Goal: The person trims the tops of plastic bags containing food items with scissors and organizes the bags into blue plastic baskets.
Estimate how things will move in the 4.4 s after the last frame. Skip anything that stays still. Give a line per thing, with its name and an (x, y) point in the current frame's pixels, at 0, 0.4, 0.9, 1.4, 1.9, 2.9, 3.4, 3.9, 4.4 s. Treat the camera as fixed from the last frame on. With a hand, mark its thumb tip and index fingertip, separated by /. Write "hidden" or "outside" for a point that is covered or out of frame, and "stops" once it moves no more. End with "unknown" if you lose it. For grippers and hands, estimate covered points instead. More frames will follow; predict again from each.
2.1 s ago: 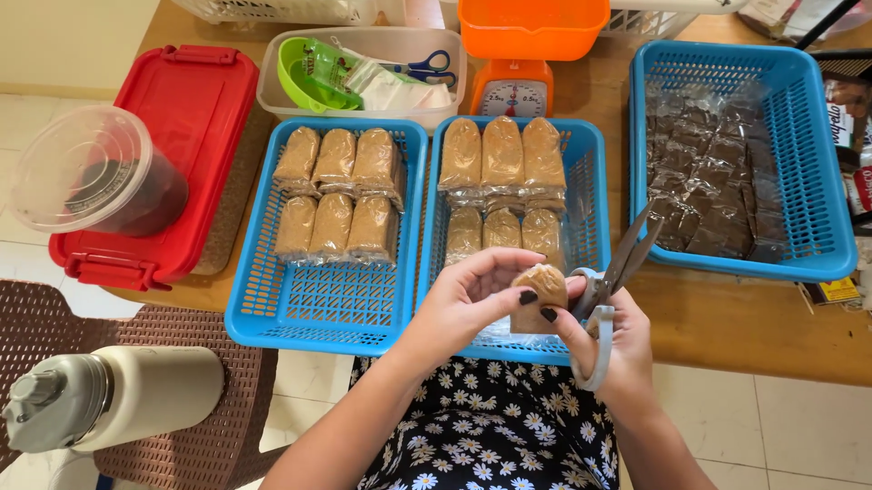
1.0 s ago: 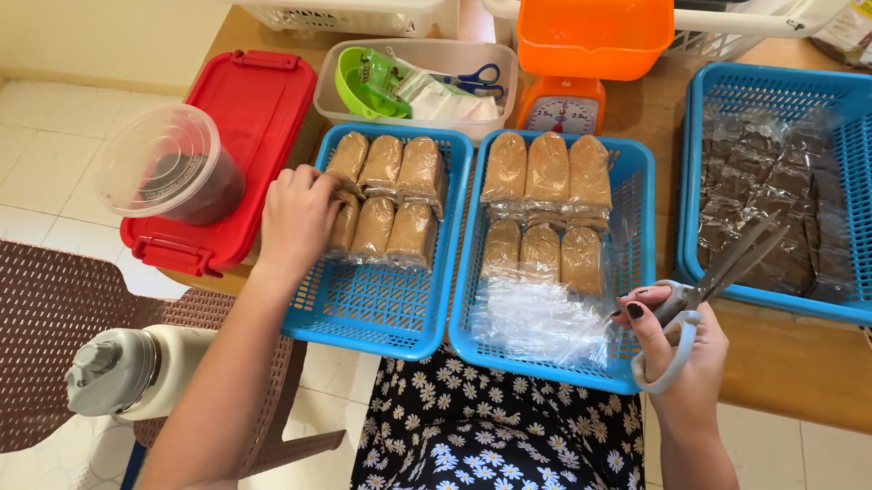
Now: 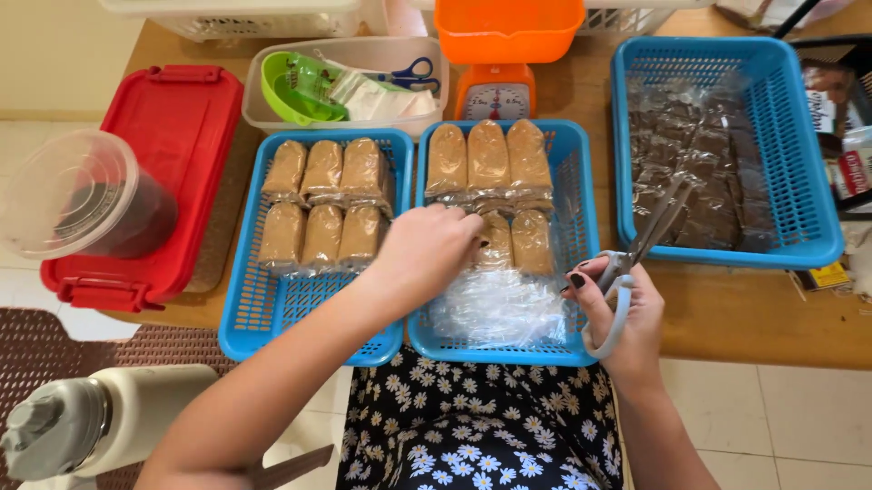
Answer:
gray-handled scissors: (627, 269) (624, 265) (626, 262) (634, 283) (616, 295) (647, 355) (612, 333) stops
small bag of light brown sugar: (467, 230) (482, 221) (500, 210) (548, 273) (532, 296) (497, 340) (488, 350) stops
left hand: (471, 245)/(467, 239) (484, 232)/(469, 227) (504, 215)/(494, 209) (520, 251)/(517, 251) (510, 270)/(541, 238) (509, 312)/(536, 253) (513, 313)/(539, 278) (515, 323)/(538, 288) (515, 326)/(541, 283)
right hand: (576, 273)/(583, 270) (574, 274)/(581, 273) (573, 272)/(582, 272) (572, 305)/(585, 288) (552, 325)/(566, 307) (618, 396)/(629, 368) (613, 384)/(640, 368) (610, 377)/(627, 377) (605, 374)/(618, 377)

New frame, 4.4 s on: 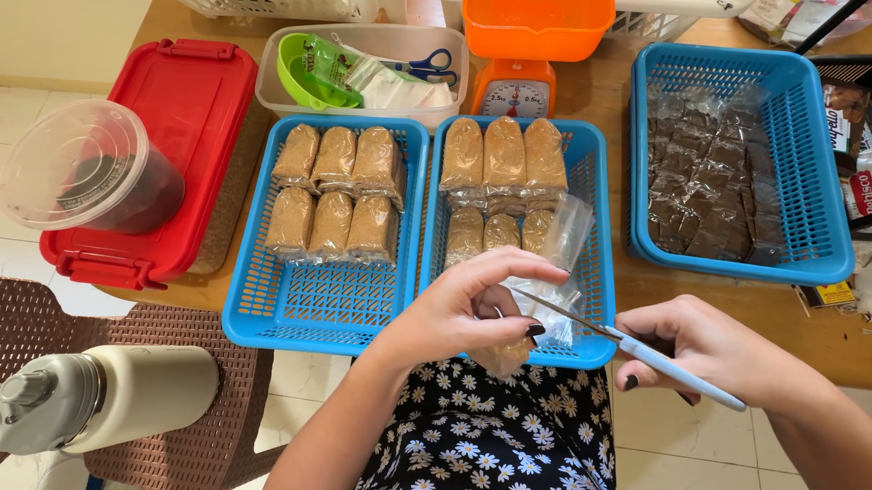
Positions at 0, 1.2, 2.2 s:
gray-handled scissors: (621, 339) (652, 282) (609, 282)
small bag of light brown sugar: (501, 346) (582, 287) (531, 287)
left hand: (532, 325)/(561, 282) (488, 344)/(480, 319) (522, 268)/(536, 253)
right hand: (616, 377)/(627, 381) (591, 296)/(611, 284) (556, 305)/(568, 288)

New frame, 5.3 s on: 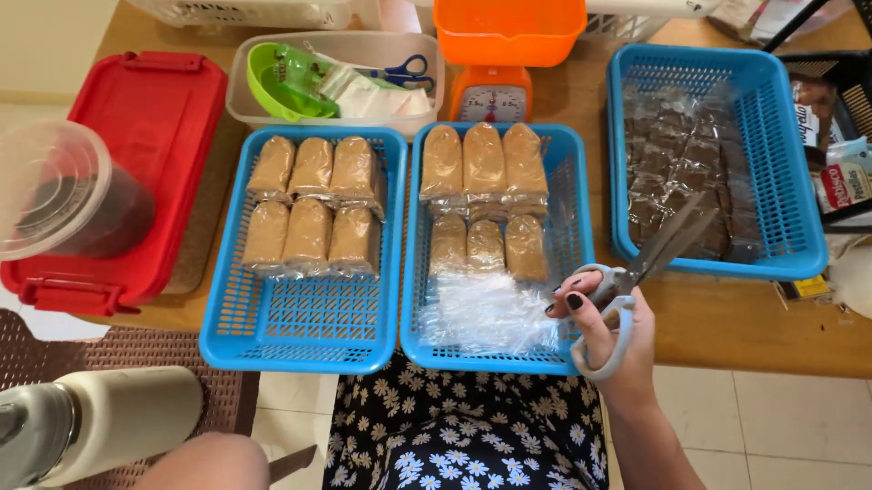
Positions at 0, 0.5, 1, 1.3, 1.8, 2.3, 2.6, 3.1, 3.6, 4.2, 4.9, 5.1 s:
gray-handled scissors: (625, 282) (622, 286) (622, 283) (627, 282) (600, 296) (585, 307) (580, 311) (574, 315) (575, 311) (614, 347) (598, 342) (596, 341)
small bag of light brown sugar: (526, 248) (526, 248) (541, 255) (540, 229) (533, 301) (513, 318) (509, 319) (505, 319) (506, 315) (461, 335) (460, 364) (460, 363)
right hand: (573, 292)/(576, 292) (573, 291)/(574, 291) (572, 291)/(575, 291) (572, 292)/(577, 287) (549, 319)/(558, 307) (537, 333)/(543, 318) (532, 337)/(539, 321) (526, 340)/(534, 324) (525, 335)/(534, 320) (583, 372)/(583, 343) (601, 389)/(623, 376) (595, 386)/(624, 374)

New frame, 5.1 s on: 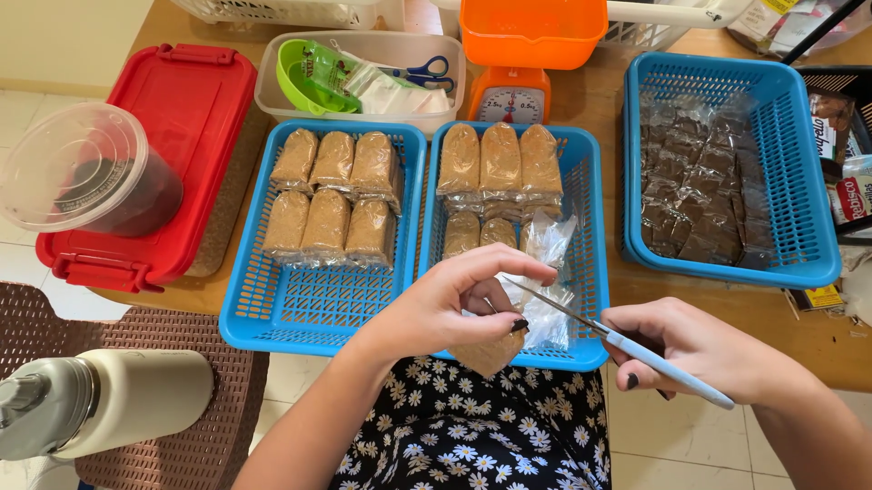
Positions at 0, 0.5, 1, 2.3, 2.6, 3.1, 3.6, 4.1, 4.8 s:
gray-handled scissors: (612, 336) (610, 338) (645, 314) (630, 299) (621, 296) (637, 279) (637, 278) (629, 279) (627, 280)
small bag of light brown sugar: (486, 343) (487, 341) (489, 324) (567, 308) (556, 305) (394, 221) (368, 229) stops
left hand: (515, 319)/(549, 284) (511, 318)/(548, 284) (504, 295)/(528, 246) (557, 292)/(574, 254) (543, 295)/(554, 254) (392, 204)/(396, 178) (361, 202)/(349, 194) (381, 241)/(377, 207) (459, 234)/(465, 228)
right hand: (610, 379)/(638, 370) (601, 372)/(613, 379) (629, 365)/(624, 340) (578, 323)/(590, 299) (565, 318)/(579, 299) (581, 298)/(585, 289) (588, 291)/(590, 287) (584, 291)/(587, 285) (579, 287)/(585, 284)

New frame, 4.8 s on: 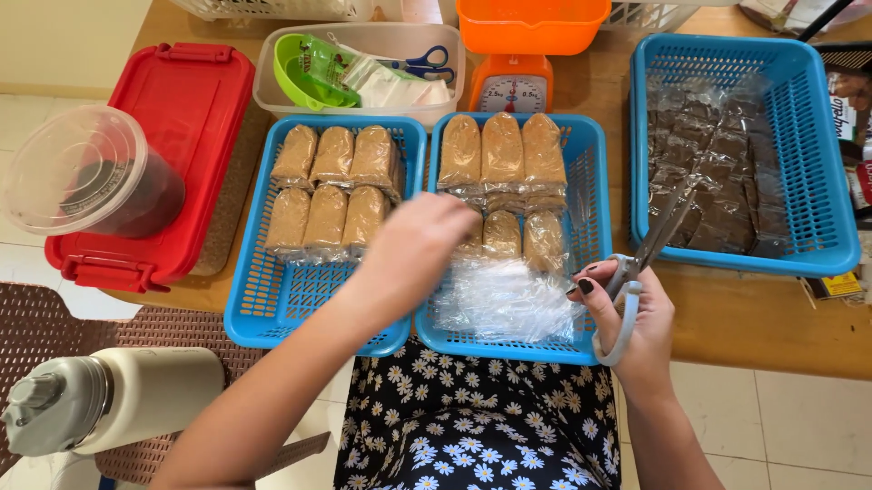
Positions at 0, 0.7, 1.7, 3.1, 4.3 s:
gray-handled scissors: (632, 271) (629, 272) (610, 278) (580, 307) (604, 322)
small bag of light brown sugar: (503, 237) (506, 236) (549, 286) (520, 308) (487, 325)
left hand: (460, 227)/(466, 221) (482, 220)/(487, 222) (532, 254)/(536, 248) (507, 261)/(526, 242) (516, 304)/(540, 257)
right hand: (583, 279)/(589, 276) (583, 279)/(590, 277) (556, 306)/(569, 283) (536, 329)/(547, 310) (599, 362)/(618, 364)

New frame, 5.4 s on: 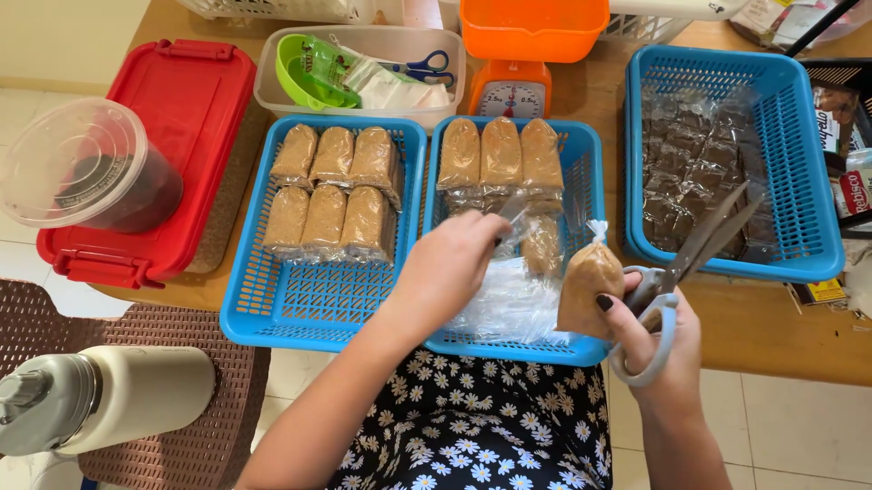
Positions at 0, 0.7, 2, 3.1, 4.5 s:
gray-handled scissors: (665, 283) (625, 291) (623, 279) (620, 279) (614, 283)
small bag of light brown sugar: (590, 290) (558, 304) (294, 212) stops
small bag of light brown sugar: (464, 231) (464, 231) (464, 231) (464, 231) (499, 206)
left hand: (490, 241)/(505, 229) (553, 291)/(569, 252) (289, 191)/(270, 177) (452, 214)/(453, 213) (482, 204)/(486, 200)
right hand: (606, 303)/(619, 288) (573, 312)/(584, 294) (575, 294)/(582, 286) (570, 289)/(577, 284) (567, 291)/(576, 284)

